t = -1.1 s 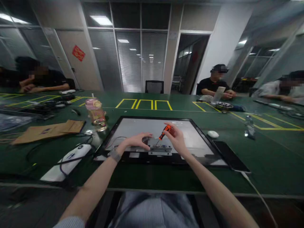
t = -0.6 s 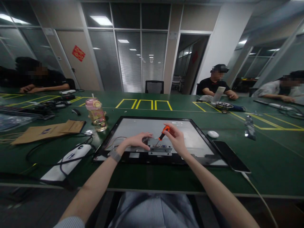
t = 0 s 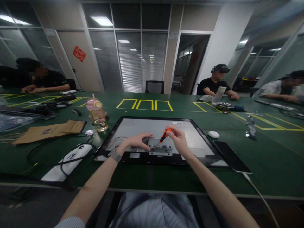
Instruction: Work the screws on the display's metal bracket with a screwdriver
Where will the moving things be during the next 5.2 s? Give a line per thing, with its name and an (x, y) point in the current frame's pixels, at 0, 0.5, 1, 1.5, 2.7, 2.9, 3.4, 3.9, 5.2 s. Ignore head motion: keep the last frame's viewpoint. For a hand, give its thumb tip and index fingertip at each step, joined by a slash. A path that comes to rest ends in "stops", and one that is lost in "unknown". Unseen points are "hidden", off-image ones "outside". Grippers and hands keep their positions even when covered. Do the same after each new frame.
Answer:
right hand: (166, 132)/(165, 130) (170, 130)/(168, 130) (170, 130)/(168, 130) (170, 129)/(167, 128) (171, 127)/(166, 125) (170, 129)/(166, 129) (168, 130)/(165, 127) (170, 129)/(166, 126) (167, 132)/(165, 128)

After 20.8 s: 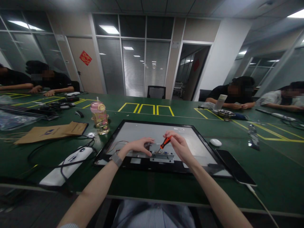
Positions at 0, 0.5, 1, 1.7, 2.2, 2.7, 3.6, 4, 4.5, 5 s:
right hand: (171, 138)/(167, 139) (169, 137)/(165, 131) (168, 138)/(166, 133) (171, 136)/(167, 133) (170, 138)/(165, 132) stops

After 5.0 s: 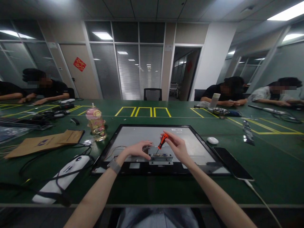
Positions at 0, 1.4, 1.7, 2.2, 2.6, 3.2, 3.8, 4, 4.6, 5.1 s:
right hand: (166, 139)/(163, 132) (170, 136)/(168, 138) (170, 135)/(166, 135) (170, 135)/(165, 135) (170, 136)/(166, 134) (169, 136)/(165, 136) (169, 136)/(164, 134) (168, 138)/(166, 136) (169, 138)/(165, 135) (166, 139)/(165, 133)

